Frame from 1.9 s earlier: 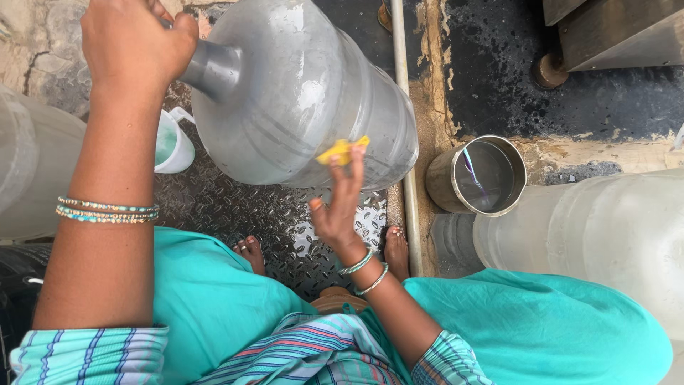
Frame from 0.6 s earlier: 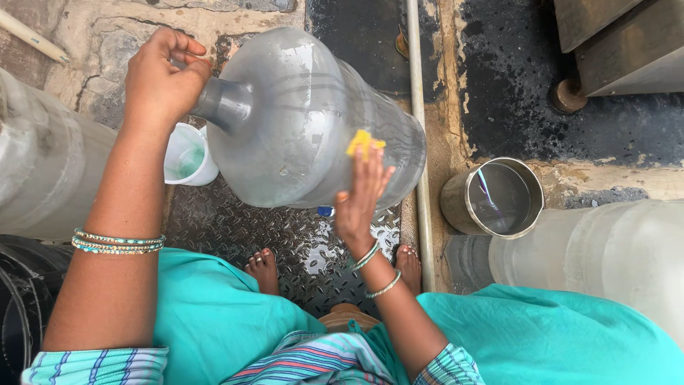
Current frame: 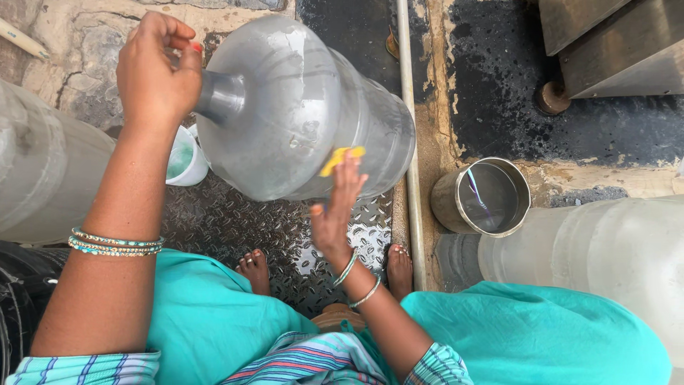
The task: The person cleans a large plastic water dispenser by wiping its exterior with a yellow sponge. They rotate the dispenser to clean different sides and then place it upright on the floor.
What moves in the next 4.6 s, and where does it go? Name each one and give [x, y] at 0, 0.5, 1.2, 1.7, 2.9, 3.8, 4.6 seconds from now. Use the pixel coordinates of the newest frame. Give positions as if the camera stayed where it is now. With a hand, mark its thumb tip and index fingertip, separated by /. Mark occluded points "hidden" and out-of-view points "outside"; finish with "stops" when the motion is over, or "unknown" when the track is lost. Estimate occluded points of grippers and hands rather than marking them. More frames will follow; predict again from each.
clear plastic water dispenser with blue tap: [305, 112] [309, 101] [307, 117] [316, 150] [328, 154] [311, 129] [347, 144]
yellow sponge: [341, 159] [340, 172] [307, 190] [295, 61] hidden [440, 292] [440, 292]
left hand: [194, 48]/[183, 32] [242, 63]/[221, 49] [255, 67]/[236, 56] [298, 104]/[281, 87] [287, 107]/[257, 51] [132, 63]/[131, 61] [165, 112]/[181, 126]
right hand: [320, 206]/[345, 161] [303, 216]/[344, 170] [280, 236]/[290, 180] [321, 114]/[307, 94] [421, 212]/[423, 213] [448, 119]/[427, 121] [523, 85]/[472, 100]

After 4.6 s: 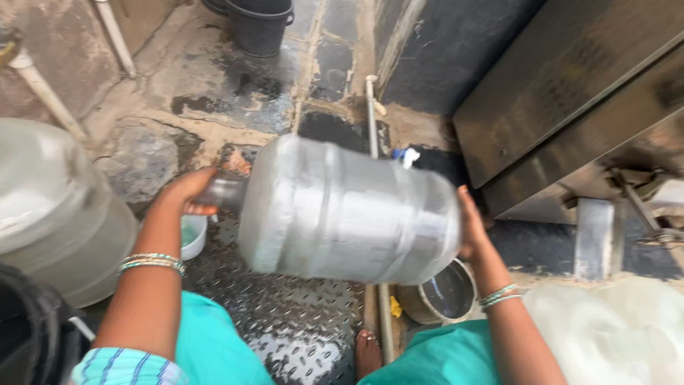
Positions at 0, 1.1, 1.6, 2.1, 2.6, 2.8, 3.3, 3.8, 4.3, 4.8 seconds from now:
clear plastic water dispenser with blue tap: [344, 211] [340, 233] [354, 220] [392, 126] [367, 207] [341, 226] [422, 137] [334, 246] [418, 136] [333, 223]
left hand: [213, 169]/[218, 181] [220, 191]/[206, 217] [223, 181]/[205, 196] [187, 131]/[202, 140] [226, 165]/[230, 190] [227, 174]/[218, 198] [202, 118]/[206, 125] [231, 182]/[215, 206] [197, 109]/[193, 114] [228, 168]/[221, 181]
right hand: [463, 187]/[433, 194] [436, 201]/[423, 218] [436, 196]/[435, 214] [542, 201]/[529, 168] [465, 185]/[454, 193] [425, 198]/[424, 217] [548, 191]/[512, 169] [421, 224]/[417, 229] [559, 194]/[520, 156] [423, 208]/[419, 221]

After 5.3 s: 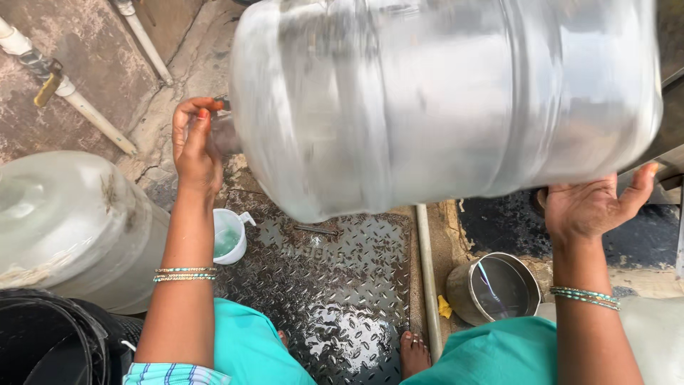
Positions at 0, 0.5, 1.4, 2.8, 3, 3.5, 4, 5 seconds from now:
clear plastic water dispenser with blue tap: [438, 96] [397, 180] [451, 140] [380, 223] [406, 177] [447, 122] [386, 208] [391, 200]
left hand: [203, 115]/[203, 108] [247, 144]/[257, 159] [233, 131]/[237, 131] [266, 180]/[256, 203] [260, 146]/[253, 154] [218, 103]/[215, 102] [251, 139]/[255, 168] [240, 126]/[254, 166]
right hand: [640, 174]/[588, 151] [534, 171]/[508, 177] [612, 183]/[566, 138] [474, 184]/[482, 211] [514, 178]/[512, 176] [617, 177]/[585, 146] [502, 185]/[490, 199] [504, 180]/[494, 195]

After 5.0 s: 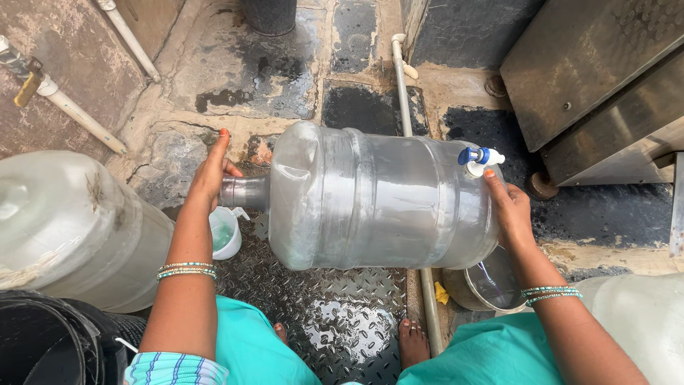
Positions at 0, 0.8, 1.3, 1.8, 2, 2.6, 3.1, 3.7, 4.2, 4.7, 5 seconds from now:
clear plastic water dispenser with blue tap: [379, 200] [381, 215] [376, 223] [372, 226] [373, 214] [428, 110] [379, 184] [418, 122] [380, 147] [397, 126] [378, 195]
left hand: [221, 132]/[239, 171] [204, 136]/[228, 161] [244, 183]/[240, 199] [245, 188]/[240, 205] [244, 171]/[238, 188] [176, 112]/[182, 121] [244, 140]/[236, 154] [176, 99]/[187, 107] [210, 130]/[203, 137] [146, 94]/[158, 100] [245, 157]/[243, 176]
right hand: [492, 175]/[482, 189] [481, 185]/[483, 203] [461, 189]/[471, 210] [460, 194]/[469, 214] [466, 183]/[473, 198] [580, 182]/[585, 158] [486, 159]/[483, 178] [581, 155]/[549, 125] [495, 145]/[502, 159] [589, 155]/[573, 122] [484, 170]/[474, 171]

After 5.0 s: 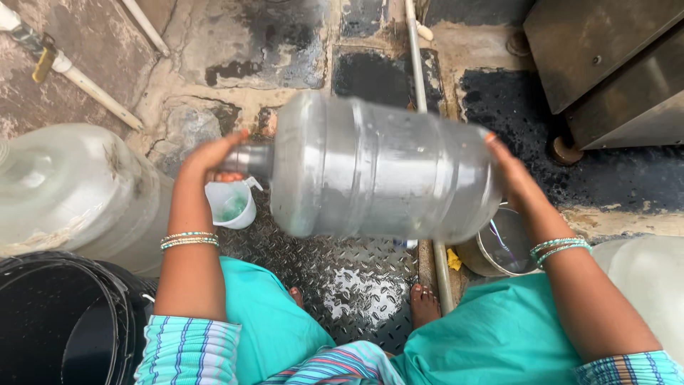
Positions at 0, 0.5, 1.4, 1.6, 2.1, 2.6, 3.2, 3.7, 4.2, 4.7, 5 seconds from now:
clear plastic water dispenser with blue tap: [383, 170] [417, 45] [416, 68] [444, 40] [404, 124] [399, 73] [385, 141] [400, 66] [388, 91] [364, 112] [426, 72]
left hand: [246, 135]/[246, 154] [155, 74]/[151, 70] [209, 88]/[208, 83] [203, 86]/[202, 78] [252, 117]/[247, 130] [201, 93]/[190, 86] [204, 106]/[230, 134] [197, 98]/[190, 84] [195, 94]/[210, 106] [193, 106]/[187, 100] [134, 80]/[150, 104]
right hand: [493, 141]/[483, 143] [652, 120]/[587, 78] [576, 86]/[559, 67] [680, 105]/[651, 35] [538, 107]/[525, 117] [546, 105]/[533, 87] [519, 116]/[494, 127] [569, 98]/[544, 85] [561, 92]/[547, 89] [496, 107]/[491, 106] [607, 105]/[576, 65]

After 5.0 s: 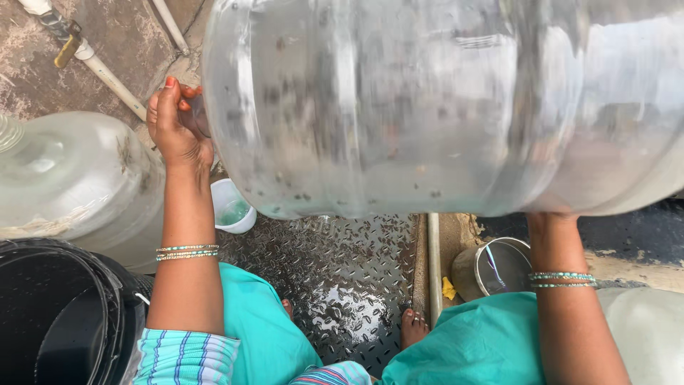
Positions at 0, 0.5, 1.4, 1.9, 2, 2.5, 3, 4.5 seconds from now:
clear plastic water dispenser with blue tap: [449, 102] [382, 187] [410, 107] [399, 141] [435, 101] [437, 120] [400, 139] [465, 127]
left hand: [164, 80]/[175, 105] [253, 131]/[252, 148] [176, 80]/[199, 90] [229, 109]/[234, 114] [194, 93]/[200, 83] [222, 93]/[233, 104] [235, 105]/[243, 118] [221, 108]/[218, 107]
right hand: [626, 152]/[597, 109] [488, 161]/[481, 179] [595, 154]/[569, 119] [538, 138]/[524, 149] [611, 155]/[588, 129] [618, 150]/[576, 120] [526, 151]/[517, 150] [657, 203]/[633, 162]

